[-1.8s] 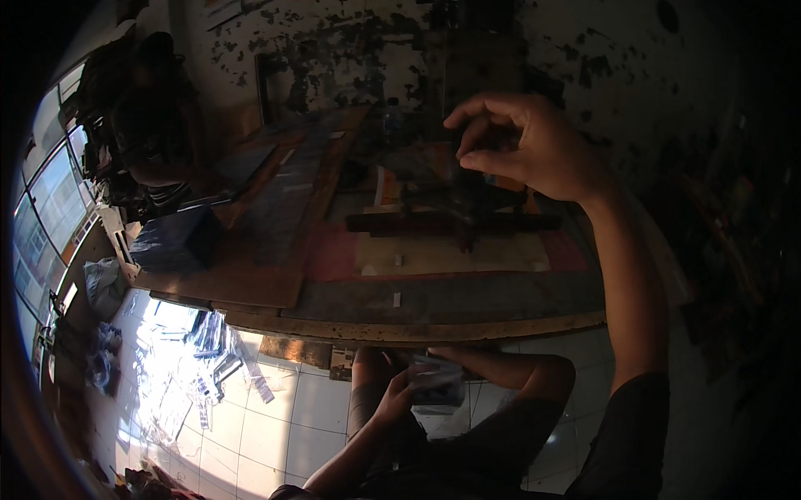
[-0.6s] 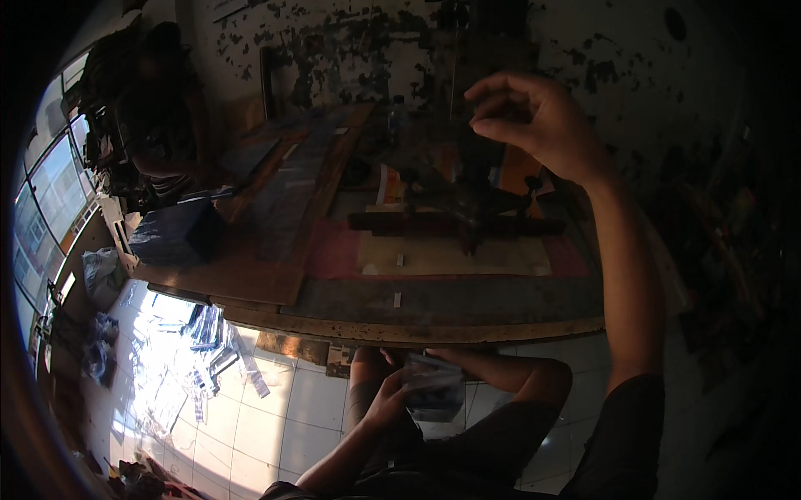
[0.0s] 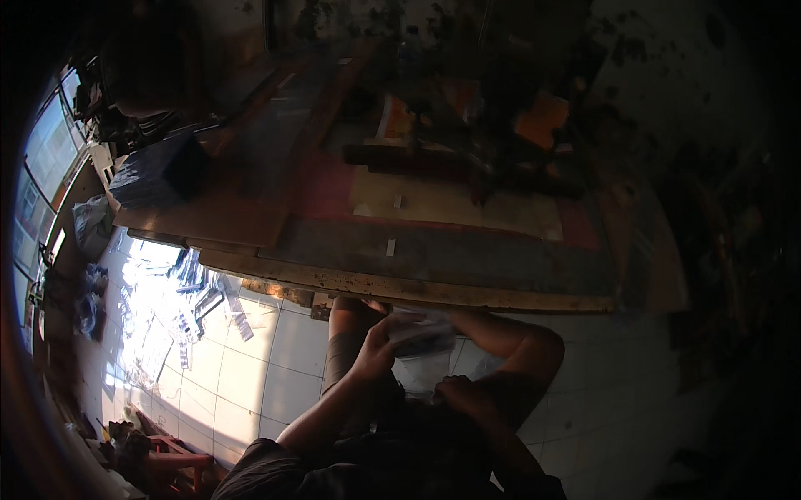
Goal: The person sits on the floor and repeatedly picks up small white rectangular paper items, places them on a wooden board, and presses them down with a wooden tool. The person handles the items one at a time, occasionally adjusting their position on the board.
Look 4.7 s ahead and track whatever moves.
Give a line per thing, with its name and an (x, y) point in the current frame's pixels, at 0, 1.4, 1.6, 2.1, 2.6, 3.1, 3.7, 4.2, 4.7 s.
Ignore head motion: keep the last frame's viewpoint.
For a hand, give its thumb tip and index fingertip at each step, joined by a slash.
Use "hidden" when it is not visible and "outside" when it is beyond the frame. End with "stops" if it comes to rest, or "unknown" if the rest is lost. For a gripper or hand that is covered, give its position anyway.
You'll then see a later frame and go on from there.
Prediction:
stack of clear plastic sheets: (421, 335) (441, 385) (444, 384) (440, 388) (441, 389) (434, 389) (418, 401) (418, 339) (414, 339)
left hand: (410, 340)/(417, 323) (410, 393)/(440, 379) (419, 394)/(444, 373) (414, 399)/(443, 379) (419, 396)/(443, 376) (391, 413)/(412, 396) (394, 406)/(413, 390) (410, 332)/(416, 318) (400, 335)/(408, 325)
right hand: (442, 394)/(441, 392) (539, 270)/(580, 237) (537, 246)/(559, 219) (537, 228)/(549, 213) (547, 224)/(553, 220) (486, 338)/(494, 328) (439, 364)/(443, 362) (460, 484)/(438, 477) (467, 407)/(453, 404)

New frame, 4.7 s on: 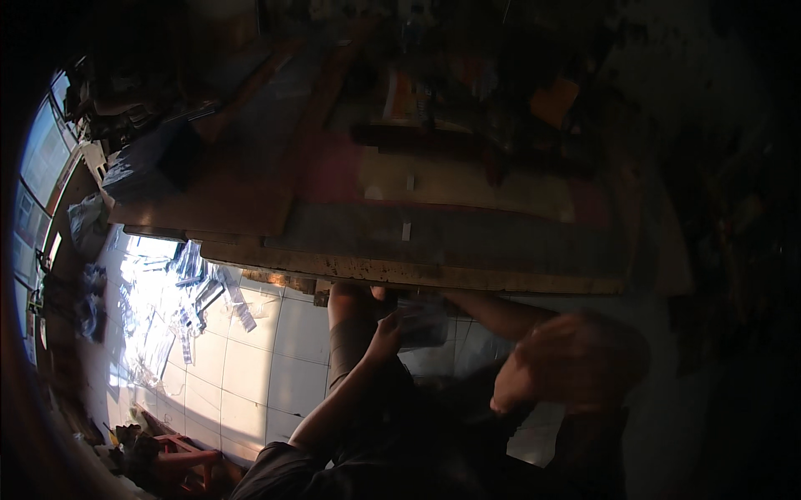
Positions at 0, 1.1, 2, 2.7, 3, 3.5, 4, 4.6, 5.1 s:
stack of clear plastic sheets: (423, 325) (430, 339) (430, 339) (428, 340) (425, 341) (427, 343) (427, 342) (423, 343) (419, 342)
left hand: (409, 322)/(416, 312) (420, 342)/(428, 324) (419, 340)/(428, 323) (424, 357)/(427, 331) (419, 355)/(425, 334) (414, 348)/(423, 330) (415, 348)/(424, 330) (413, 346)/(422, 330) (407, 347)/(418, 328)
right hand: (505, 399)/(492, 397) (438, 225)/(447, 193) (437, 214)/(445, 184) (445, 240)/(448, 209) (443, 241)/(447, 210) (442, 240)/(447, 207) (440, 241)/(447, 207) (440, 239)/(449, 206) (496, 302)/(511, 278)

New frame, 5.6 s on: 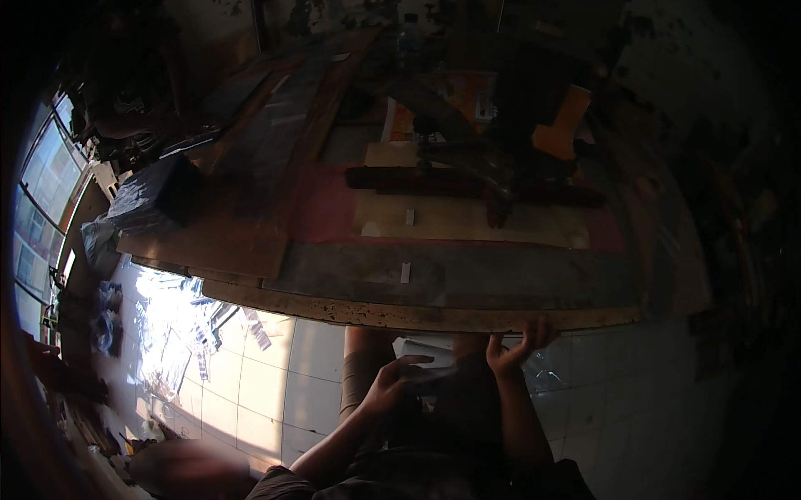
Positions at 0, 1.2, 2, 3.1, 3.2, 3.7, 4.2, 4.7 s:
right hand: (496, 330)/(527, 322) (498, 333)/(527, 323) (487, 313)/(499, 286) (445, 189)/(452, 173) (440, 200)/(446, 183) (438, 227)/(443, 195) (439, 264)/(449, 228) (438, 254)/(448, 218)

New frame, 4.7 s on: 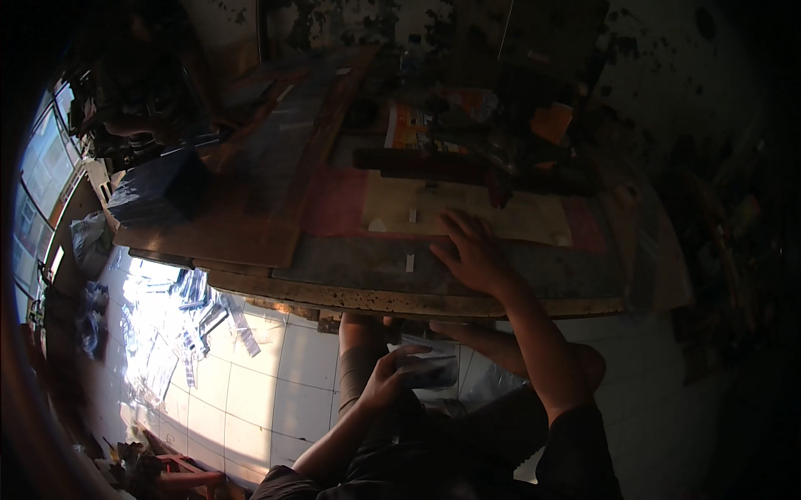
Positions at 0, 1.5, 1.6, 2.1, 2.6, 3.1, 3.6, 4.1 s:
right hand: (437, 250)/(445, 218) (445, 250)/(447, 230) (445, 250)/(447, 230) (444, 253)/(448, 231) (444, 260)/(446, 237) (523, 333)/(542, 314) (510, 323)/(546, 316) (510, 323)/(546, 316)

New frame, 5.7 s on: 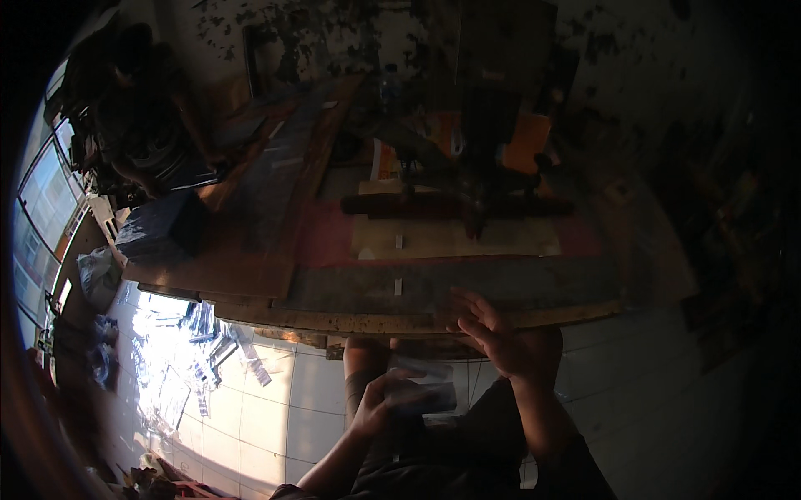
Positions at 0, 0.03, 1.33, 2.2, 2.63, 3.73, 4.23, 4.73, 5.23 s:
stack of clear plastic sheets: (423, 391) (424, 390) (447, 385) (447, 373) (453, 373) (444, 371) (455, 434) (466, 421) (465, 413)
left hand: (398, 402)/(414, 375) (398, 403)/(414, 375) (438, 381)/(448, 371) (433, 376)/(441, 357) (441, 374)/(449, 357) (430, 376)/(437, 359) (426, 452)/(446, 441) (444, 422)/(463, 415) (446, 422)/(466, 408)
right hand: (458, 320)/(454, 293) (459, 311)/(453, 286) (501, 238)/(490, 196) (639, 108)/(515, 137) (654, 102)/(525, 130) (462, 412)/(462, 417) (527, 372)/(513, 366) (590, 292)/(623, 271) (562, 260)/(573, 244)

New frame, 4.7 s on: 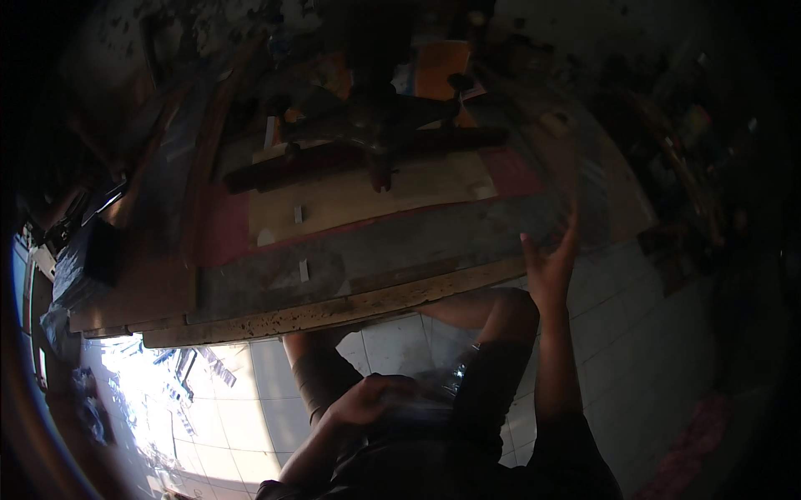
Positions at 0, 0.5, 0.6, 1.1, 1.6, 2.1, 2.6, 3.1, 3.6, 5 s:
left hand: (399, 403)/(418, 392) (404, 400)/(420, 382) (405, 398)/(422, 382) (393, 402)/(425, 382) (395, 403)/(425, 384) (414, 398)/(426, 380) (415, 401)/(426, 386) (413, 402)/(423, 389) (409, 407)/(417, 398) (404, 425)/(430, 409)
right hand: (537, 236)/(575, 208) (497, 200)/(509, 180) (496, 201)/(505, 181) (496, 200)/(503, 180) (505, 192)/(506, 187) (510, 194)/(511, 190) (519, 209)/(522, 203) (522, 208)/(523, 210) (510, 263)/(517, 258) (557, 314)/(560, 313)

